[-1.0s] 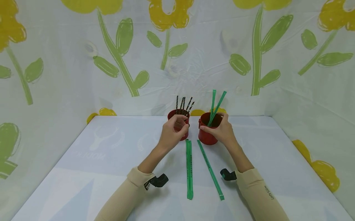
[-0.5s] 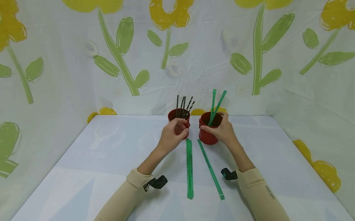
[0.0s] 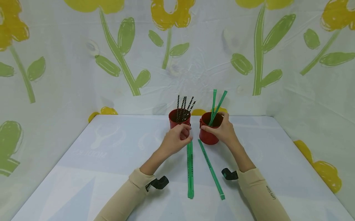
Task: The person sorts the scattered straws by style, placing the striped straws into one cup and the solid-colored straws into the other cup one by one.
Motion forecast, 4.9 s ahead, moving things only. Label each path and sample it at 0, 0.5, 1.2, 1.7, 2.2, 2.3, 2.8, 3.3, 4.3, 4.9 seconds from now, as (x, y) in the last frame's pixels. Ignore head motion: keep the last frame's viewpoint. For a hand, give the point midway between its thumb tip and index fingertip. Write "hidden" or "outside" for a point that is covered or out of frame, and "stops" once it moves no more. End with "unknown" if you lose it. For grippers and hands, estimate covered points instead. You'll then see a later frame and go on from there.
green wrapped straw: (190, 169) (190, 169) (190, 169) (190, 169) (188, 169) (187, 169) (183, 168) (177, 167) (176, 166) (176, 164)
left hand: (191, 134) (190, 142) (191, 148) (191, 150) (189, 151) (188, 151) (185, 154) (184, 154) (185, 151) (185, 150)

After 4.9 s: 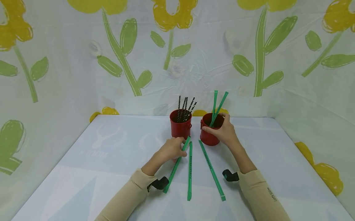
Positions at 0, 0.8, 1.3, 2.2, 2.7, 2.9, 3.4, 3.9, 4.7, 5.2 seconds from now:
green wrapped straw: (177, 165) (177, 161) (177, 158) (180, 149) (180, 140) (182, 136) (188, 131) (192, 122) (203, 110) (211, 96)
left hand: (186, 150) (185, 146) (185, 143) (184, 132) (182, 124) (183, 122) (188, 117) (192, 109) (201, 99) (209, 86)

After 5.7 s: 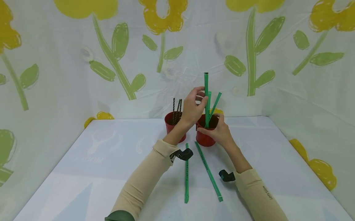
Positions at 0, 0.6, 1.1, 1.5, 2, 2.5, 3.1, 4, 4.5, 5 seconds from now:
green wrapped straw: (207, 101) (207, 109) (208, 114) (203, 113) stops
left hand: (206, 92) (206, 102) (205, 104) (203, 105) (201, 108) (199, 114) (197, 127) (191, 149) (192, 157) (191, 162)

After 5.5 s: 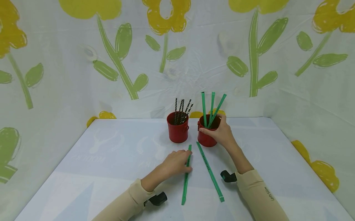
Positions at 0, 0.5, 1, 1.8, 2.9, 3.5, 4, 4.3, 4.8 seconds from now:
green wrapped straw: (187, 174) (184, 174) (182, 175) (182, 174) (181, 171) (182, 162) (184, 152) (188, 144) hidden
left hand: (191, 163) (188, 165) (188, 165) (188, 164) (188, 160) (188, 150) (189, 141) (191, 135) unknown

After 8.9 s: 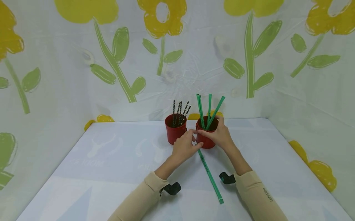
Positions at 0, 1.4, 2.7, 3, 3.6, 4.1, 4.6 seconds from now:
green wrapped straw: (209, 174) (203, 178) (192, 177) (191, 177) (189, 176) (187, 173) (186, 167)
left hand: (199, 140) (204, 163) (199, 161) (199, 160) (197, 159) (194, 156) (192, 151)

